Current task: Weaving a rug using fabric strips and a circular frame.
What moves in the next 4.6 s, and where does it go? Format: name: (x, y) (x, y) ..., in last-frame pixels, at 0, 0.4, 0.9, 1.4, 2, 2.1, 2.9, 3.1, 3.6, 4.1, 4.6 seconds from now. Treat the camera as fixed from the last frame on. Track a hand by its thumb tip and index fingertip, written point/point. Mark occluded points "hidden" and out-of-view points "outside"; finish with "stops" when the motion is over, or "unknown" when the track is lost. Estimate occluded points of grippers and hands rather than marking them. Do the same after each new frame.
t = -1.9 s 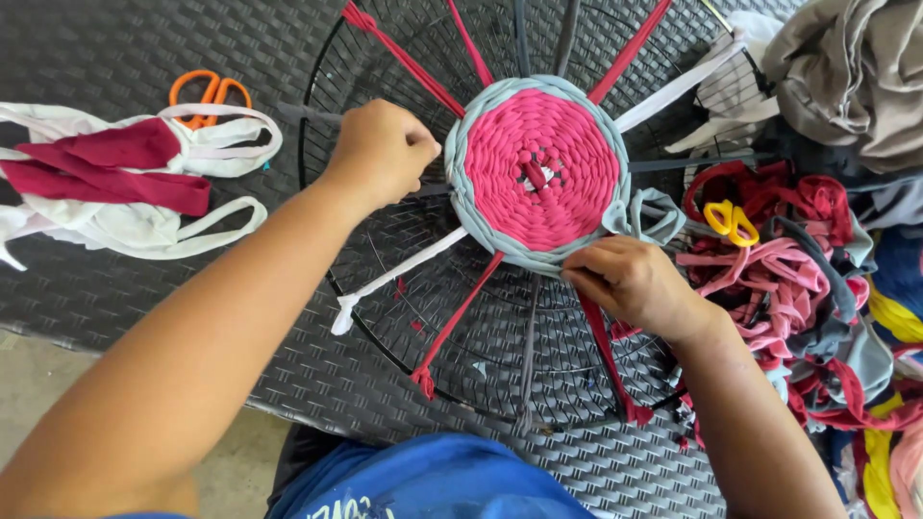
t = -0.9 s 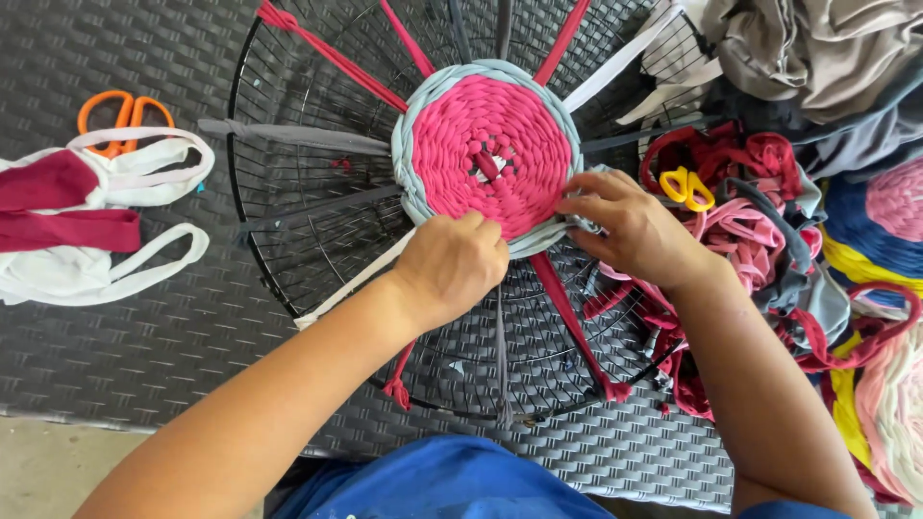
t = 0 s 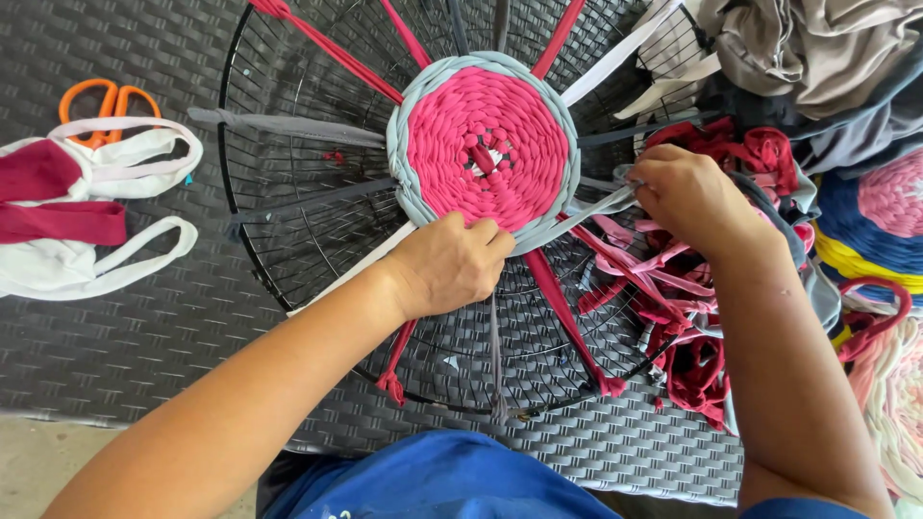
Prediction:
light blue-grey fabric strip: (598, 206) (590, 206) (538, 263) (517, 280) (511, 267) (523, 264) (671, 150) (644, 181) (603, 183) (651, 124) (700, 49)
left hand: (485, 252)/(478, 260) (489, 254)/(487, 256) (484, 251)/(484, 257) (489, 251)/(486, 259) (490, 250)/(489, 260) (490, 249)/(488, 261) (569, 217)/(550, 216) (575, 202)/(562, 207) (581, 219)/(566, 219) (588, 210)/(576, 212) (635, 107)/(617, 62)
right hand: (643, 193)/(633, 178) (648, 197)/(645, 166) (570, 238)/(568, 230) (533, 267)/(528, 258) (541, 264)/(538, 253) (571, 251)/(558, 237) (739, 115)/(743, 97) (655, 167)/(653, 152) (596, 170)/(597, 169) (664, 97)/(666, 81) (667, 9)/(651, 0)

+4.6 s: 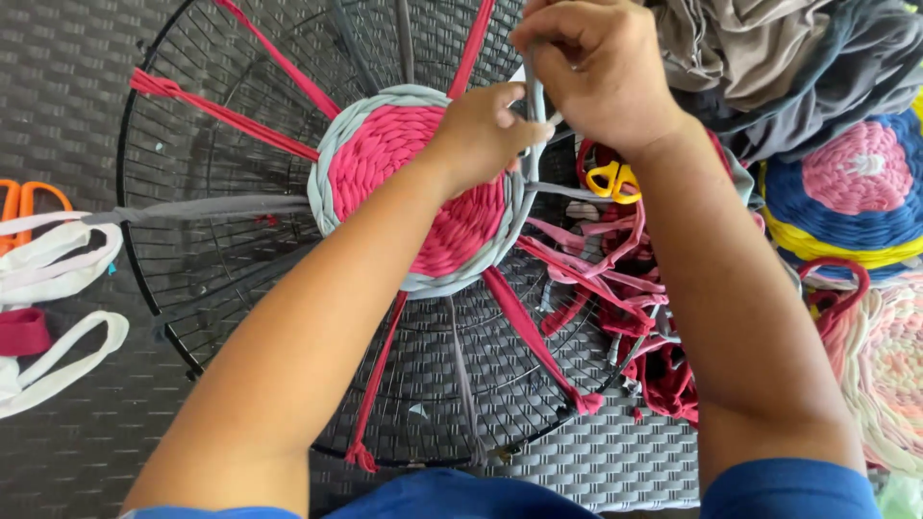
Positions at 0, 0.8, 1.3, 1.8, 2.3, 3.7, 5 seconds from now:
light blue-grey fabric strip: (535, 108) (504, 61) (513, 134) (505, 146) (468, 69) (439, 87) (307, 58)
left hand: (539, 135)/(518, 91) (502, 67)/(497, 64) (538, 80)/(551, 73) (500, 109)/(502, 110) (448, 29)/(446, 7) (426, 68)/(441, 68) (278, 61)/(321, 63)
right hand: (538, 48)/(521, 42) (567, 33)/(556, 27) (545, 74)/(544, 70) (518, 97)/(527, 87) (522, 130)/(514, 126) (456, 89)/(448, 83) (321, 33)/(307, 34)

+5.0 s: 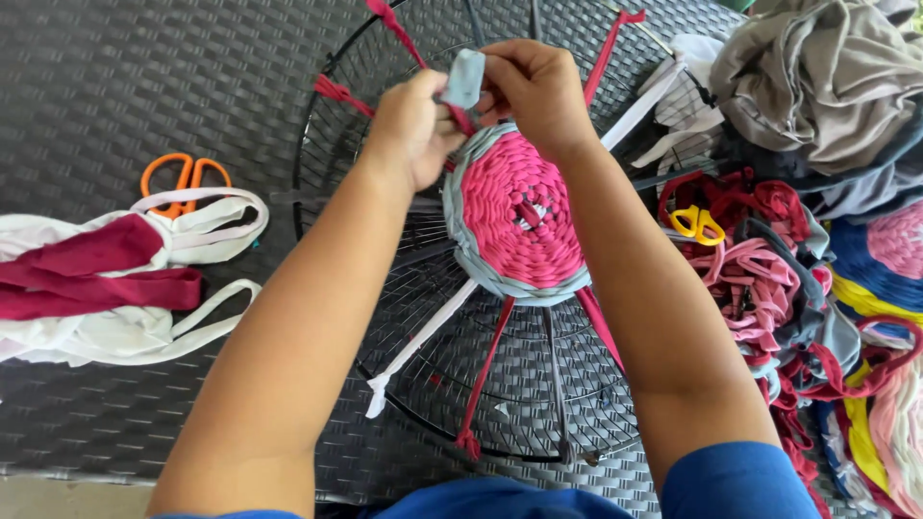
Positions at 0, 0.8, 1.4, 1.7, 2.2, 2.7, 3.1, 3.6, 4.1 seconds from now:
light blue-grey fabric strip: (464, 79) (462, 134) (432, 143) (415, 144) (415, 130) (442, 147) (439, 145) (441, 168) (473, 150)
left hand: (439, 79)/(468, 84) (448, 142)/(454, 132) (423, 147)/(435, 151) (405, 136)/(407, 143) (413, 123)/(416, 124) (440, 165)/(440, 155) (426, 144)/(442, 143) (451, 188)/(446, 184) (457, 175)/(453, 175)
right hand: (489, 60)/(474, 60) (474, 114)/(450, 87) (459, 148)/(444, 135) (421, 169)/(424, 161) (428, 152)/(424, 143) (443, 153)/(447, 135) (446, 156)/(442, 151) (459, 167)/(453, 159) (648, 225)/(642, 215)

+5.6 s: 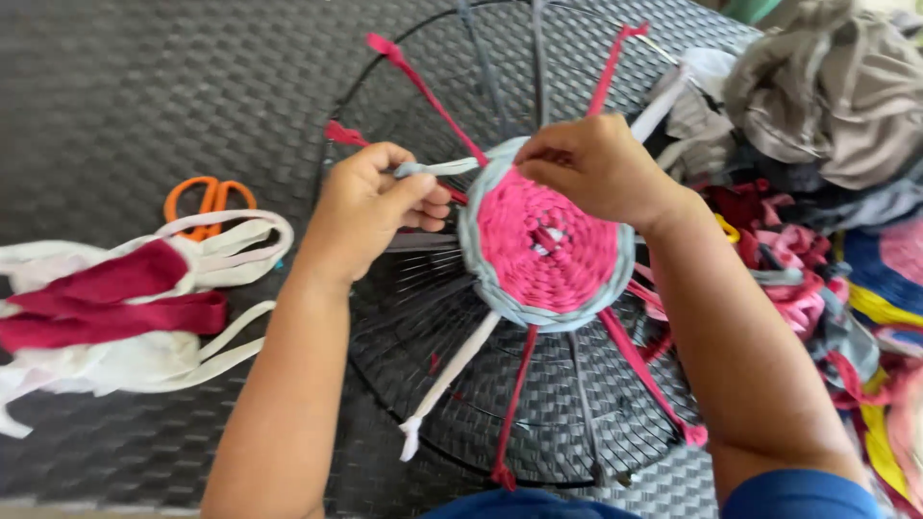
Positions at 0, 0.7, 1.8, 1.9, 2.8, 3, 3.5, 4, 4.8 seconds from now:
light blue-grey fabric strip: (440, 167) (428, 156) (415, 158) (410, 167) (416, 165) (422, 168) (427, 172) (433, 171) (422, 162)
long light blue-grey fabric strip: hidden (687, 278) (696, 250) (659, 250) (656, 264) (653, 266) (643, 268) (627, 259) (640, 273)
left hand: (422, 181)/(422, 172) (408, 166)/(405, 153) (417, 163)/(416, 153) (402, 148)/(393, 156) (429, 192)/(412, 171) (434, 189)/(418, 172) (441, 196)/(418, 182) (433, 187)/(419, 181) (416, 158)/(424, 155)
right hand: (530, 170)/(522, 164) (714, 280)/(715, 264) (460, 137)/(457, 129) (415, 151)/(409, 141) (456, 172)/(448, 176) (437, 198)/(440, 193) (456, 174)/(450, 189) (442, 207)/(442, 198) (446, 185)/(438, 181)

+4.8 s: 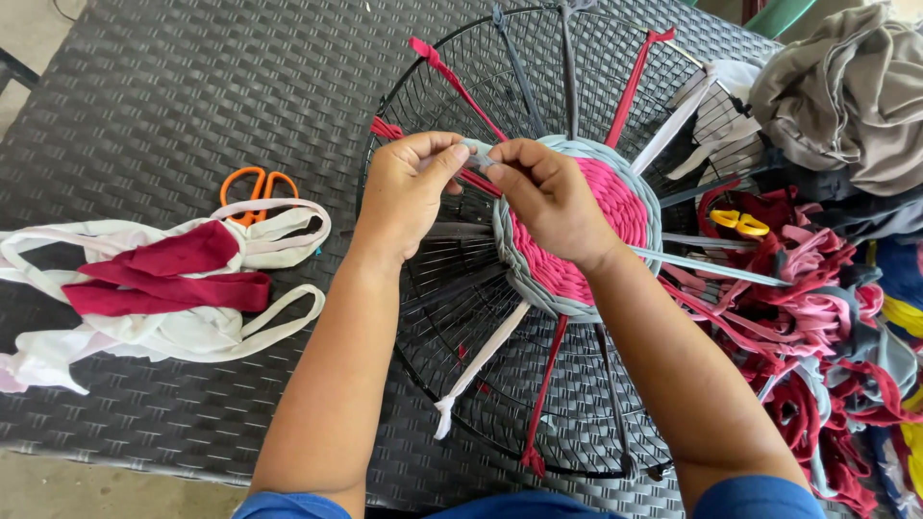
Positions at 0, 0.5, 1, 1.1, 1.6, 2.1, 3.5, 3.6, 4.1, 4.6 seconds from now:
light blue-grey fabric strip: (472, 148) (474, 153) (482, 147) (484, 149) (494, 157) (487, 163) (476, 153) (475, 155) (489, 164) (492, 163)
long light blue-grey fabric strip: (685, 262) (701, 272) (668, 262) (675, 268) (684, 269) (681, 268) (697, 254) (697, 257) (704, 261) (707, 259)
left hand: (465, 145)/(472, 143) (468, 153)/(473, 144) (469, 158)/(484, 145) (475, 166)/(490, 156) (475, 175)/(474, 166) (479, 174)/(481, 166) (463, 157)/(465, 151) (466, 158)/(465, 152) (476, 165)/(484, 148) (476, 165)/(483, 152)
right hand: (494, 171)/(487, 167) (493, 154)/(490, 161) (486, 163)/(481, 152) (491, 154)/(477, 151) (503, 154)/(493, 156) (498, 157)/(491, 162) (487, 172)/(488, 153) (493, 167)/(488, 160) (509, 160)/(506, 162) (509, 172)/(504, 169)

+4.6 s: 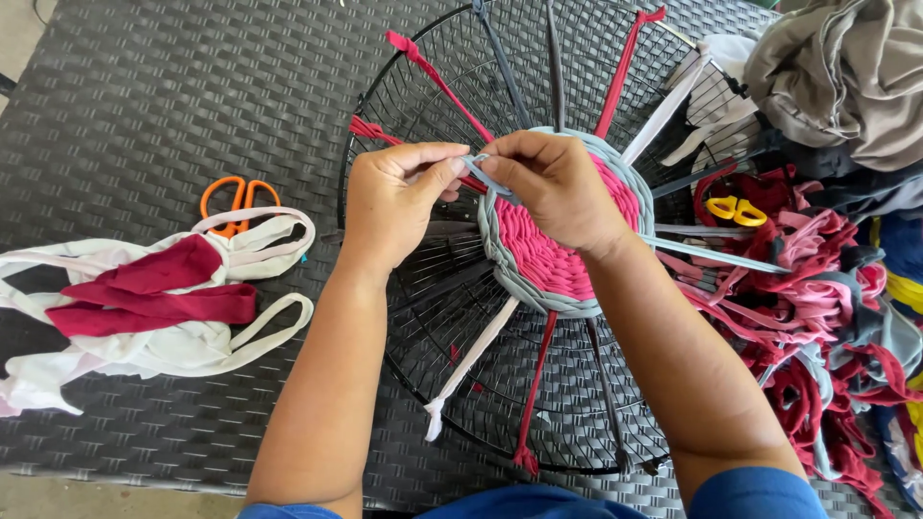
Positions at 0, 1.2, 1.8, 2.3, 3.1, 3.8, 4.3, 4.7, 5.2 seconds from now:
light blue-grey fabric strip: (469, 161) (482, 180) (676, 167) (669, 177) (659, 192) (659, 192) (659, 192) (659, 192) hidden
long light blue-grey fabric strip: (692, 251) (672, 238) (737, 250) (613, 184) (646, 188) (746, 213) (594, 168) (540, 185) (511, 187)
left hand: (453, 165)/(460, 151) (461, 165)/(464, 170) (613, 150)/(606, 140) (559, 128)/(553, 118) (627, 98)/(615, 104) (633, 87)/(623, 103) (470, 103)/(454, 103) (653, 98)/(643, 122) (502, 105)/(489, 121)
right hand: (487, 170)/(481, 168) (473, 185)/(485, 165) (600, 203)/(610, 213) (719, 198)/(716, 180) (686, 125)/(696, 149) (646, 111)/(650, 151) (785, 158)/(782, 198) (664, 120)/(665, 158) (663, 169)/(668, 170)

